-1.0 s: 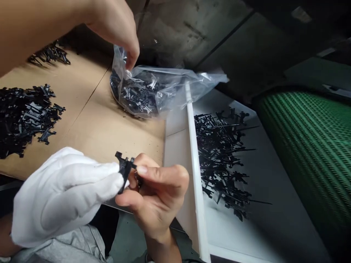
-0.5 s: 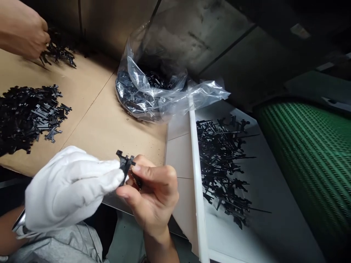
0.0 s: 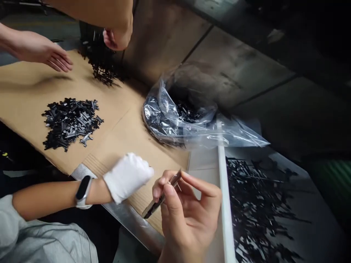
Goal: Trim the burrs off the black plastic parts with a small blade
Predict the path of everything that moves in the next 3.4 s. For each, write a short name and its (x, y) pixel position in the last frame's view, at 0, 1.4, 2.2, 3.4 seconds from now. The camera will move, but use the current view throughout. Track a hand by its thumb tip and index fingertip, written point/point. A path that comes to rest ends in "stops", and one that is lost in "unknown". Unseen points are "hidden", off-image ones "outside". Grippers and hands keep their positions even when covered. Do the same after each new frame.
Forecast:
small utility knife: (162, 195) (147, 199) (162, 188) (147, 171)
black plastic part: hidden hidden (153, 169) (142, 163)
left hand: (145, 173)/(142, 177) (95, 126)/(97, 126) (154, 167)/(158, 165) (133, 174)/(148, 151)
right hand: (168, 182)/(183, 178) (153, 170)/(146, 175) (160, 168)/(161, 171) (143, 173)/(148, 149)

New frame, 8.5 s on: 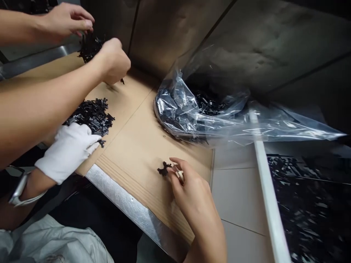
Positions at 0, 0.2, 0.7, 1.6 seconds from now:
small utility knife: (178, 173) (183, 171) (182, 171) (186, 197)
right hand: (171, 168)/(166, 161) (173, 165)/(170, 157) (174, 164)/(166, 155) (159, 177)/(162, 188)

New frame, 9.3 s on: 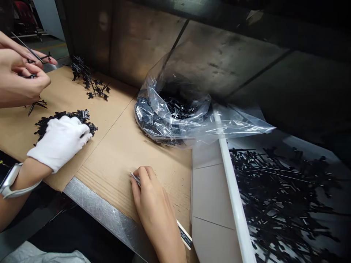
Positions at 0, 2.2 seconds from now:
left hand: (87, 132)/(80, 135) (140, 162)/(129, 174)
right hand: (135, 180)/(133, 181) (131, 182)/(127, 160)

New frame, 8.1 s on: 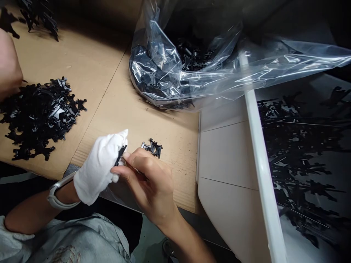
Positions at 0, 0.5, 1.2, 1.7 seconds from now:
small utility knife: (137, 171) (142, 169) (143, 172) (156, 163)
black plastic part: (120, 155) (125, 159) (137, 155) (141, 152)
left hand: (124, 158)/(130, 137) (131, 159)/(138, 140) (134, 143)/(150, 139) unknown
right hand: (110, 167)/(124, 177) (112, 174)/(130, 161) (129, 165)/(131, 165) (140, 156)/(145, 156)

